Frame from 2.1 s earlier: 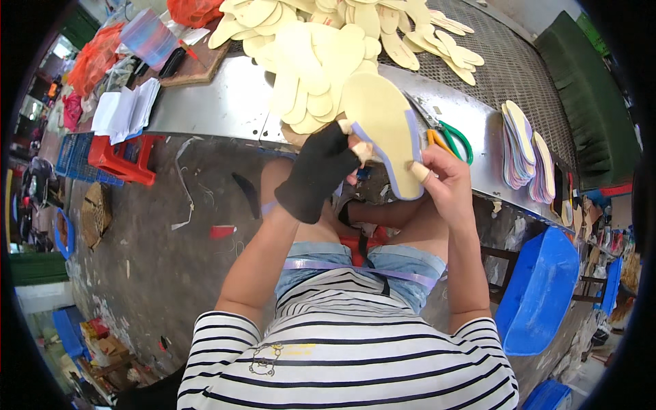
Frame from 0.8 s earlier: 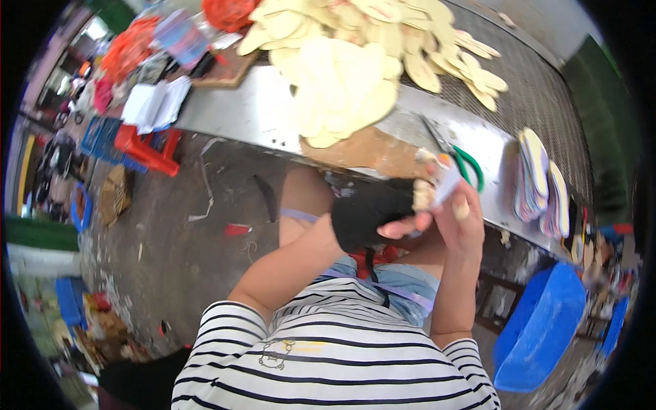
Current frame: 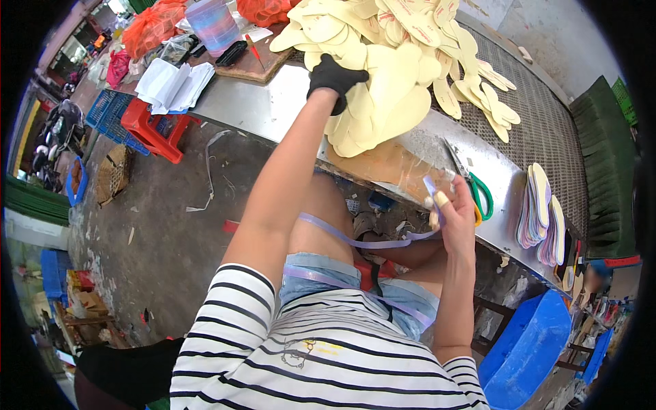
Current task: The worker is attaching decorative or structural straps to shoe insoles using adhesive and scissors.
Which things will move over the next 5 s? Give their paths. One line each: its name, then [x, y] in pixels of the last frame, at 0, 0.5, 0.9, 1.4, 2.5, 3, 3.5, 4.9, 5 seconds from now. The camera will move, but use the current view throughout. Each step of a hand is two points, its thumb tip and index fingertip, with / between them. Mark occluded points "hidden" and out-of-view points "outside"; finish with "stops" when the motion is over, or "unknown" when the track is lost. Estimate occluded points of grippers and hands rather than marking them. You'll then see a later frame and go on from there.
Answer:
yellow insole with red print: hidden hidden hidden [401, 120] [409, 261] [425, 166] [426, 175] [429, 163] [434, 165]
long purple strap: [400, 242] [391, 202] [409, 213] [403, 226] [525, 237] [450, 229] [452, 240] [450, 191] [451, 186]
bunch of yellow insoles: [379, 97] [408, 109] [402, 118] [422, 121] [460, 121] stops
left hand: [363, 79]/[329, 63] [332, 59]/[318, 52] [384, 86]/[352, 64] [384, 139]/[385, 128] [395, 262]/[403, 252] [428, 180]/[426, 146] [428, 182]/[428, 155] [450, 153]/[448, 129] [454, 159]/[453, 133]
right hand: [439, 193]/[437, 182] [441, 129]/[435, 130] [432, 142]/[439, 136] [422, 158]/[415, 154] [630, 209]/[629, 191] [469, 178]/[464, 169] [473, 180]/[467, 171] [443, 192]/[446, 191] [445, 191]/[444, 190]

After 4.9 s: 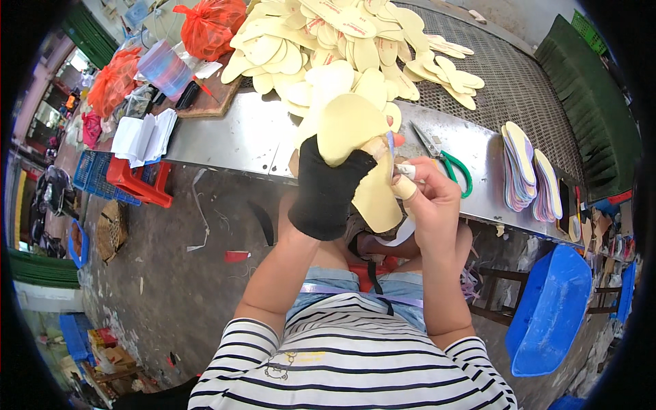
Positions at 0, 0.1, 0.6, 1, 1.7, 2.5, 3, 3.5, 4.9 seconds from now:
yellow insole with red print: [364, 159] [369, 159] [338, 143] [337, 142] [351, 143] [342, 141] [337, 244] [365, 246] [364, 232]
long purple strap: [398, 179] [398, 174] [373, 166] [369, 175] [377, 183] [381, 180] [390, 211] [427, 207] [414, 209]
left hand: [380, 142]/[379, 117] [386, 147]/[384, 120] [353, 138]/[359, 126] [349, 135]/[357, 127] [374, 149]/[369, 137] [364, 161]/[354, 136] [365, 235]/[359, 218] [378, 248]/[386, 234] [365, 218]/[370, 207]
right hand: [395, 182]/[399, 179] [396, 180]/[395, 179] [389, 162]/[383, 156] [383, 192]/[381, 192] [384, 200]/[384, 198] [378, 199]/[375, 174] [396, 217]/[396, 197] [462, 191]/[462, 183] [430, 224]/[436, 210]

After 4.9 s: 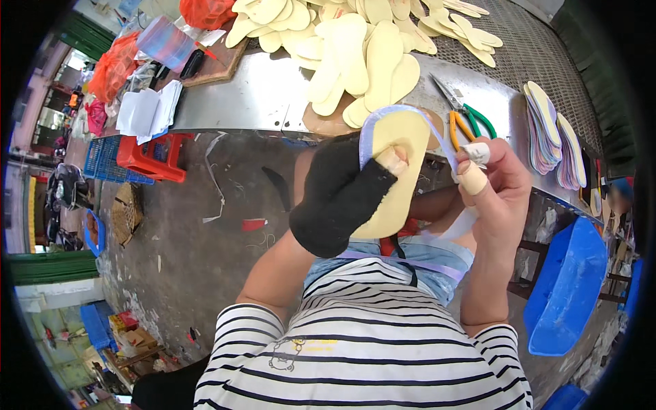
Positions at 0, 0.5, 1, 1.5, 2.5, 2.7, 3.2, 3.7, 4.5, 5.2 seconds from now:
yellow insole with red print: [392, 174] [388, 182] [399, 159] [376, 140] [358, 179] [355, 188] [350, 148] [367, 162] [392, 132] [404, 180]
long purple strap: [447, 149] [447, 158] [423, 136] [403, 142] [417, 181] [387, 180] [367, 117] [402, 142] hidden hidden
green and orange scissors: [463, 115] [463, 115] [463, 115] [463, 115] [463, 115] [462, 115] [429, 202] [414, 206] [468, 112] [468, 112]
left hand: [393, 156]/[396, 148] [397, 167]/[399, 172] [413, 132]/[416, 110] [383, 93]/[383, 93] [368, 150]/[381, 159] [356, 137]/[377, 150] [332, 107]/[347, 106] [350, 118]/[376, 119] [412, 138]/[406, 130] [414, 109]/[418, 115]
right hand: [464, 167]/[469, 152] [463, 172]/[465, 160] [429, 154]/[430, 150] [416, 152]/[417, 145] [447, 129]/[448, 125] [473, 130]/[480, 121] [423, 236]/[434, 195] [398, 219]/[422, 201] [417, 153]/[425, 161] [432, 119]/[438, 133]

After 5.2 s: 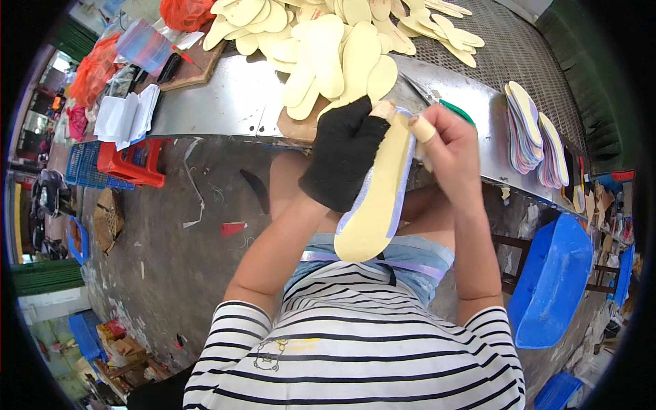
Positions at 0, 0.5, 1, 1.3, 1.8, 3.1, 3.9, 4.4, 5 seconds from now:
yellow insole with red print: [379, 184] [379, 163] [404, 198] [397, 186] [390, 181] [354, 102] [527, 115] stops
long purple strap: hidden hidden hidden hidden hidden hidden [412, 161] [416, 144] [386, 146]
left hand: [387, 114]/[393, 119] [384, 93]/[386, 98] [371, 109]/[387, 116] [382, 132]/[383, 135] [379, 120]/[382, 130] [382, 138]/[384, 143] [385, 126]/[399, 119] [382, 142]/[386, 138] [305, 37]/[291, 37]
right hand: [407, 124]/[414, 137] [387, 169]/[394, 176] [394, 177]/[384, 191] [408, 128]/[398, 137] [409, 131]/[400, 140] [396, 167]/[409, 132] [468, 155]/[469, 130] [417, 130]/[413, 114] [394, 112]/[394, 104]

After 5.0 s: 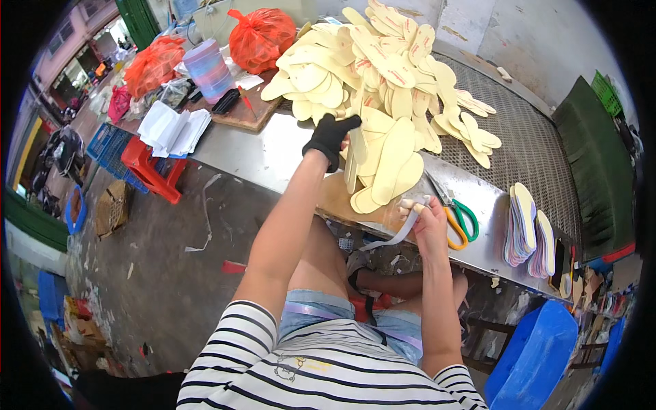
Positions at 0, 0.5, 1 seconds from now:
long purple strap: [402, 232] [406, 237] [401, 248]
plain yellow insole: [354, 143] [368, 146] [379, 150]
left hand: [358, 123]/[345, 118] [362, 135]/[366, 127] [364, 137]/[364, 126]
right hand: [414, 205]/[415, 198] [397, 211]/[402, 202] [418, 185]/[420, 190]

